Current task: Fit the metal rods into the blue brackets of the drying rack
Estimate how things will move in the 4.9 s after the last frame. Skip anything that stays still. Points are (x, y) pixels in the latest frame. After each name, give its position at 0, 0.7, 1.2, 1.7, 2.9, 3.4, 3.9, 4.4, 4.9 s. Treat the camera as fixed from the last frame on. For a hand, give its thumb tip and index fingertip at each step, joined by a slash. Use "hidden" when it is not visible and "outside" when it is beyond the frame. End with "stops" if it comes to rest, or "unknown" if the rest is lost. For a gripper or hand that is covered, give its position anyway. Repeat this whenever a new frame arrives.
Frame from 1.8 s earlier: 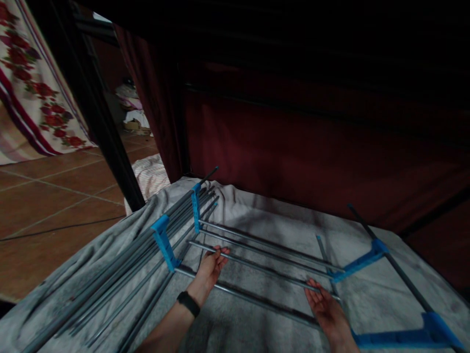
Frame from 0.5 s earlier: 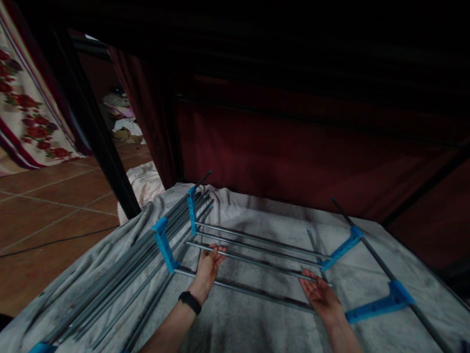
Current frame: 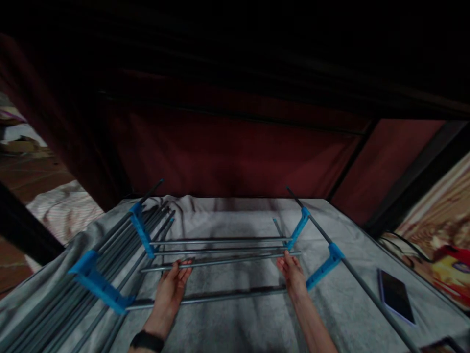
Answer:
grey metal rod: (226, 261) (225, 263) (225, 260) (224, 246) (226, 243) (238, 259) (241, 263) (225, 258) (222, 268)
left hand: (179, 266)/(181, 263) (181, 267)/(181, 262) (187, 251)/(183, 250) (209, 238)/(202, 233) (226, 249)/(232, 241) (235, 267)/(244, 257) (232, 270)/(242, 259) (192, 270)/(201, 265) (167, 285)/(179, 277)
right hand: (284, 252)/(288, 259) (288, 251)/(293, 257) (291, 266)/(295, 264) (282, 266)/(287, 266) (264, 256)/(265, 249) (267, 247)/(271, 243) (273, 250)/(276, 246) (266, 242)/(272, 241) (268, 253)/(274, 256)

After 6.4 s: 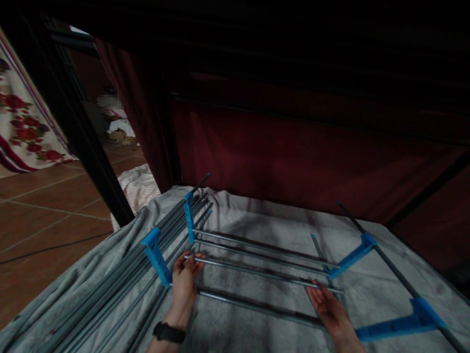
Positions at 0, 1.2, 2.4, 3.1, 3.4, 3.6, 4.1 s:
left hand: (192, 257)/(190, 254) (198, 257)/(197, 254) (212, 257)/(207, 259) (209, 259)/(208, 258) (210, 260)/(209, 258) (209, 260)/(209, 257) (205, 260)/(204, 256)

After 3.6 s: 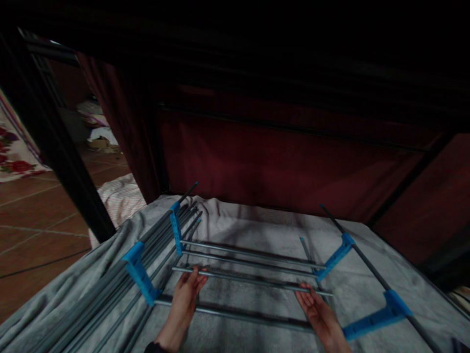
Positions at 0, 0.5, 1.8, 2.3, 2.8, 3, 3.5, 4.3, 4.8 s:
grey metal rod: (250, 280) (247, 282) (248, 278) (247, 277) (247, 279) (247, 278) (247, 278) (242, 257) (230, 214)
left hand: (198, 272)/(198, 269) (194, 272)/(193, 268) (192, 269)/(194, 267) (197, 269)/(193, 272) (196, 270)/(195, 269) (197, 270)/(198, 267) (203, 270)/(203, 268) (255, 262)/(256, 263) (238, 242)/(242, 237)

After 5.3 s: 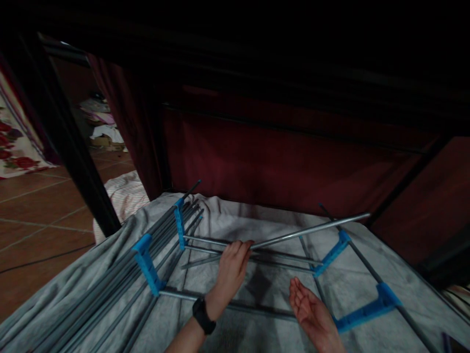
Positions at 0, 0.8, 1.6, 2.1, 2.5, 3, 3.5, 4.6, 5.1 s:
grey metal rod: (261, 244) (244, 266) (253, 277) (251, 279) (247, 277) (247, 263) (246, 258) (247, 251) (249, 252)
left hand: (247, 252)/(254, 244) (234, 269)/(245, 264) (229, 280)/(242, 274) (226, 283)/(242, 278) (233, 279)/(236, 275) (232, 271)/(233, 266) (232, 265)/(234, 261) (235, 254)/(237, 250) (234, 252)/(238, 248)
right hand: (299, 288)/(298, 281) (301, 266)/(301, 263) (315, 288)/(316, 288) (314, 290)/(317, 288) (311, 283)/(312, 286) (312, 259)/(314, 263) (311, 252)/(313, 255) (311, 249)/(314, 252) (312, 253)/(313, 251)

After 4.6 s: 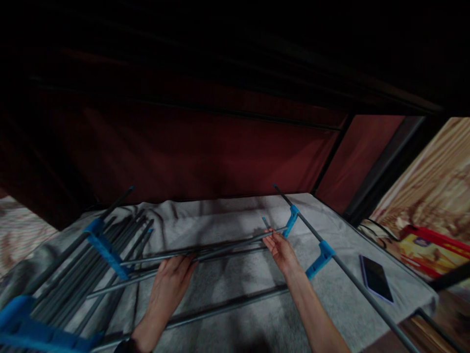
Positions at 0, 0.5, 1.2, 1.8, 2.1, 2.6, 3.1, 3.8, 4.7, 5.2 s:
grey metal rod: (208, 255) (211, 254) (213, 252) (211, 253) (211, 253) (205, 251) (211, 244) (204, 236) (208, 232) (208, 224)
left hand: (193, 264)/(196, 258) (192, 262)/(198, 256) (154, 272)/(163, 265) (163, 271)/(167, 269) (164, 271)/(168, 265) (161, 273)/(164, 265) (167, 266)/(168, 259) (160, 253)/(166, 244) (160, 242)/(175, 236) (160, 236)/(179, 227)
right hand: (270, 231)/(273, 232) (272, 233)/(273, 231) (275, 229)/(276, 229) (272, 229)/(275, 234) (273, 228)/(276, 233) (270, 220)/(274, 226) (275, 215)/(278, 221) (274, 221)/(273, 226) (292, 213)/(294, 212) (291, 214)/(295, 211)

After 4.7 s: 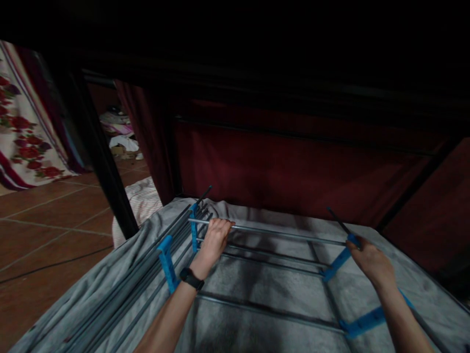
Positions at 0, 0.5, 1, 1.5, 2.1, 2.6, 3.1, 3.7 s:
left hand: (227, 229)/(236, 228) (228, 225)/(240, 222) (226, 228)/(238, 224) (224, 228)/(236, 226) (213, 227)/(214, 221) (193, 214)/(194, 211) (191, 215)/(194, 214) unknown

